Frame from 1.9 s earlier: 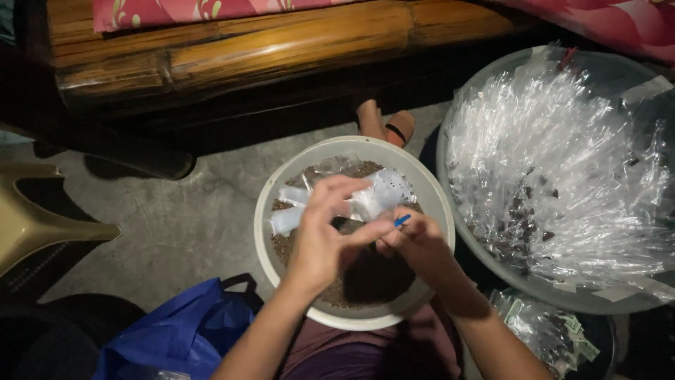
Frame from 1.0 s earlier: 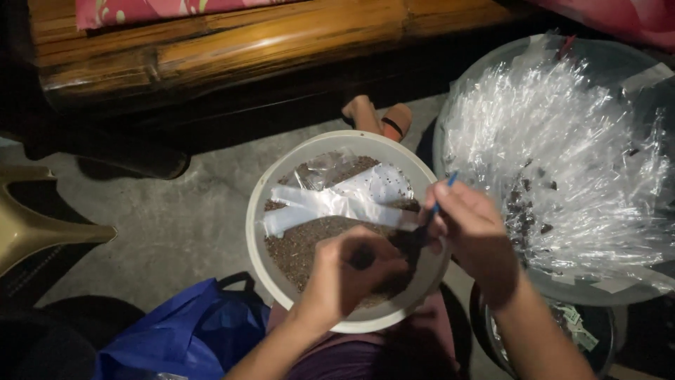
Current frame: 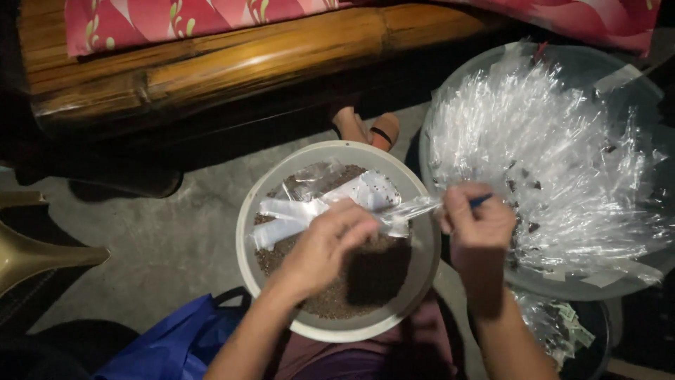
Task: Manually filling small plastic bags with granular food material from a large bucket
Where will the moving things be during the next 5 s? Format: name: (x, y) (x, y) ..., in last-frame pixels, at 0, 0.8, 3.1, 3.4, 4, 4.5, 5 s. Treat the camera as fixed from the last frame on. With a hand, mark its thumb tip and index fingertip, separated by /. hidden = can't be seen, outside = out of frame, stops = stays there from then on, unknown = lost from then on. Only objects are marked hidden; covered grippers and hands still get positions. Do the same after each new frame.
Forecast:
small blue plastic scoop: (477, 202) (380, 244) hidden hidden (397, 239) (395, 234) (393, 229)
small clear plastic bag: (406, 212) (352, 236) hidden hidden hidden hidden hidden
small clear plastic bag: hidden hidden (392, 220) (352, 241) (361, 238) (349, 266) (367, 270)
left hand: (370, 227)/(374, 234) (355, 226)/(354, 218) (395, 225)/(393, 220) (356, 239)/(336, 223) (367, 229)/(363, 219) (344, 258)/(318, 238) (378, 268)/(368, 242)
right hand: (453, 185)/(443, 209) (350, 251)/(357, 240) (374, 233)/(378, 219) (354, 242)/(358, 241) (379, 248)/(375, 213) (354, 257)/(337, 251) (401, 218)/(391, 230)

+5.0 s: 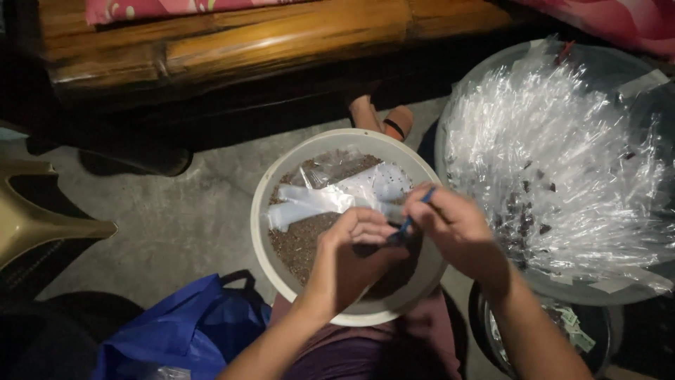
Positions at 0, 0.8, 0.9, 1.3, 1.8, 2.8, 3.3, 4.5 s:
small blue plastic scoop: (413, 214) (488, 189) (461, 192) (404, 199) (411, 234) (557, 203) (425, 206) (366, 220)
small clear plastic bag: (385, 253) (410, 206) (366, 214) (385, 230) (377, 238) (553, 198) hidden hidden
small clear plastic bag: hidden hidden hidden hidden hidden hidden (401, 201) (346, 225)
left hand: (397, 252)/(388, 225) (362, 215)/(371, 222) (338, 199)/(344, 193) (374, 236)/(395, 228) (379, 234)/(376, 228) (414, 217)/(412, 217) (398, 195)/(403, 190) (362, 194)/(332, 171)
right hand: (423, 204)/(411, 215) (458, 193)/(453, 194) (396, 250)/(387, 247) (395, 206)/(393, 204) (394, 240)/(389, 240) (546, 198)/(547, 199) (438, 195)/(431, 178) (365, 228)/(365, 236)

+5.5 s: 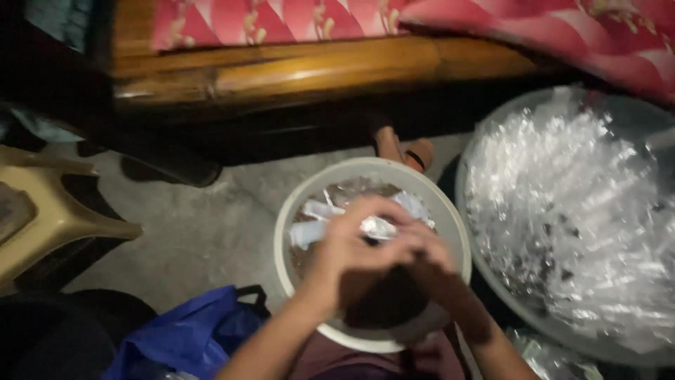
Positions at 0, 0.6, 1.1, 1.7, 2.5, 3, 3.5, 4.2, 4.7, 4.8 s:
small blue plastic scoop: hidden hidden (401, 261) (424, 264) (584, 239) (499, 236) (403, 232) hidden hidden hidden
small clear plastic bag: (399, 241) (372, 263) (371, 277) (392, 269) (569, 243) hidden hidden hidden hidden hidden
small clear plastic bag: hidden hidden hidden hidden hidden (422, 227) (375, 279) (393, 244) (402, 227) (374, 242)
left hand: (409, 245)/(409, 216) (368, 250)/(377, 240) (359, 263)/(361, 252) (383, 254)/(390, 247) (422, 233)/(424, 230) (436, 228)/(439, 220) (393, 261)/(371, 255) (420, 216)/(396, 187) (381, 211)/(376, 212) (378, 217)/(382, 215)
right hand: (392, 253)/(389, 231) (378, 322)/(373, 297) (388, 265)/(387, 259) (405, 257)/(403, 250) (568, 234)/(578, 234) (418, 224)/(407, 211) (406, 222)/(401, 241) (369, 264)/(384, 271) (431, 241)/(430, 238) (385, 280)/(376, 274)

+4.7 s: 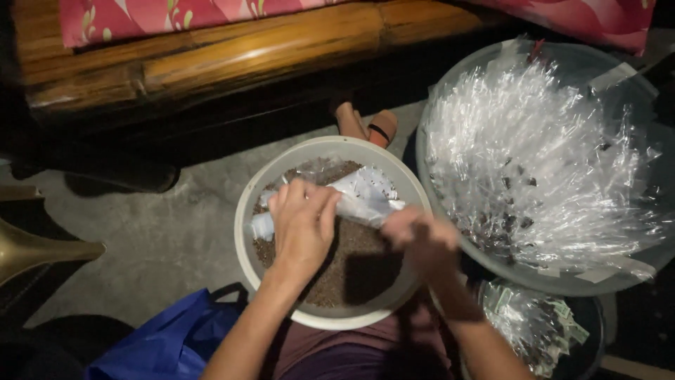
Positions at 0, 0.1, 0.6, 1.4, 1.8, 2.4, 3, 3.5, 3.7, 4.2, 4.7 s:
small blue plastic scoop: hidden hidden (389, 214) (494, 203) (540, 198) (410, 212) (432, 218) (366, 229) (341, 233) (401, 202) hidden
small clear plastic bag: (364, 209) (339, 229) (366, 214) (361, 210) (527, 196) hidden hidden hidden hidden hidden hidden
small clear plastic bag: hidden hidden hidden hidden hidden (387, 202) (394, 210) (344, 218) (322, 247) (352, 272) (379, 225)
left hand: (340, 196)/(337, 198) (339, 202)/(343, 200) (357, 215)/(366, 207) (340, 168)/(339, 172) (399, 204)/(401, 198) (378, 197)/(384, 195) (387, 209)/(389, 207) (327, 226)/(306, 215) (315, 224)/(285, 212) (372, 241)/(363, 223) (396, 240)/(381, 205)
right hand: (395, 219)/(394, 216) (355, 265)/(345, 260) (372, 216)/(374, 214) (389, 244)/(389, 245) (526, 194)/(530, 195) (418, 199)/(410, 184) (441, 205)/(432, 198) (347, 229)/(343, 224) (343, 244)/(340, 251) (405, 192)/(396, 203) (355, 243)/(371, 211)

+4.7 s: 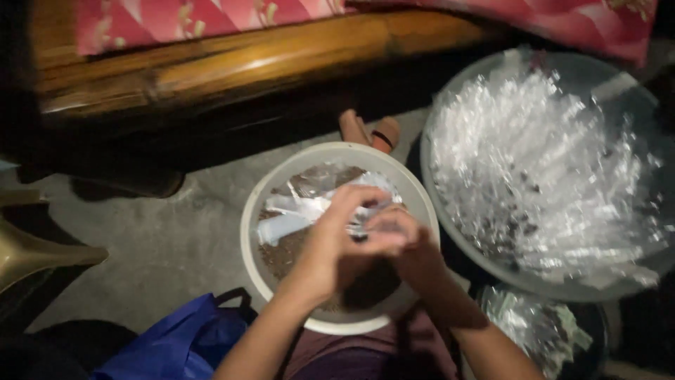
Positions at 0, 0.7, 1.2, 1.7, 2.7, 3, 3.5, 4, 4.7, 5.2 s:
small blue plastic scoop: hidden hidden (395, 232) (395, 238) (453, 220) (423, 220) (372, 222) (416, 190) (383, 215) (401, 214)
small clear plastic bag: (385, 227) (371, 232) (363, 233) (371, 228) hidden hidden hidden hidden hidden hidden
small clear plastic bag: hidden hidden hidden hidden (393, 214) (394, 212) (339, 267) (380, 218) (363, 224) (362, 205)
left hand: (404, 241)/(389, 206) (357, 232)/(366, 220) (362, 236)/(364, 220) (365, 211)/(367, 212) (389, 203)/(392, 197) (385, 211)/(391, 201) (359, 247)/(339, 239) (380, 225)/(366, 205) (376, 211)/(370, 204) (401, 218)/(379, 184)
right hand: (360, 245)/(376, 213) (368, 229)/(364, 237) (365, 242)/(372, 230) (378, 229)/(376, 229) (473, 196)/(453, 202) (356, 219)/(350, 194) (374, 205)/(371, 221) (414, 184)/(395, 187) (368, 217)/(363, 217) (372, 228)/(373, 230)

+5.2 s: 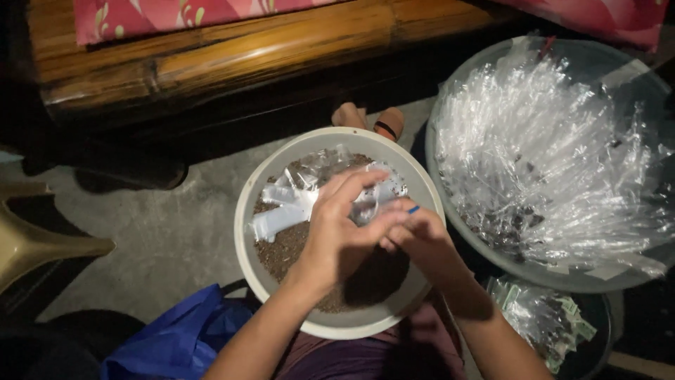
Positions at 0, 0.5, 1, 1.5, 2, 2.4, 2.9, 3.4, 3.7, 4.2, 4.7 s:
small blue plastic scoop: (411, 211) (385, 209) (411, 205) (437, 199) (467, 192) (427, 216) (387, 241) (407, 239) (406, 247) (403, 240) (405, 240)
small clear plastic bag: (371, 201) (361, 216) (368, 277) (394, 214) (413, 215) (348, 243) (358, 228) (380, 240) (386, 236) (377, 239) (383, 240)
left hand: (412, 215)/(390, 180) (374, 204)/(357, 195) (390, 253)/(378, 246) (404, 219)/(387, 199) (397, 237)/(399, 235) (352, 222)/(360, 202) (360, 227)/(362, 211) (376, 251)/(382, 238) (382, 245)/(387, 231) (368, 222)/(369, 224) (378, 228)/(378, 229)
right hand: (381, 224)/(383, 226) (382, 209)/(381, 213) (416, 196)/(406, 210) (409, 214)/(395, 213) (435, 212)/(431, 205) (363, 282)/(351, 272) (370, 241)/(368, 239) (387, 240)/(390, 232) (388, 234)/(392, 212) (392, 236)/(388, 233) (394, 234)/(390, 232)

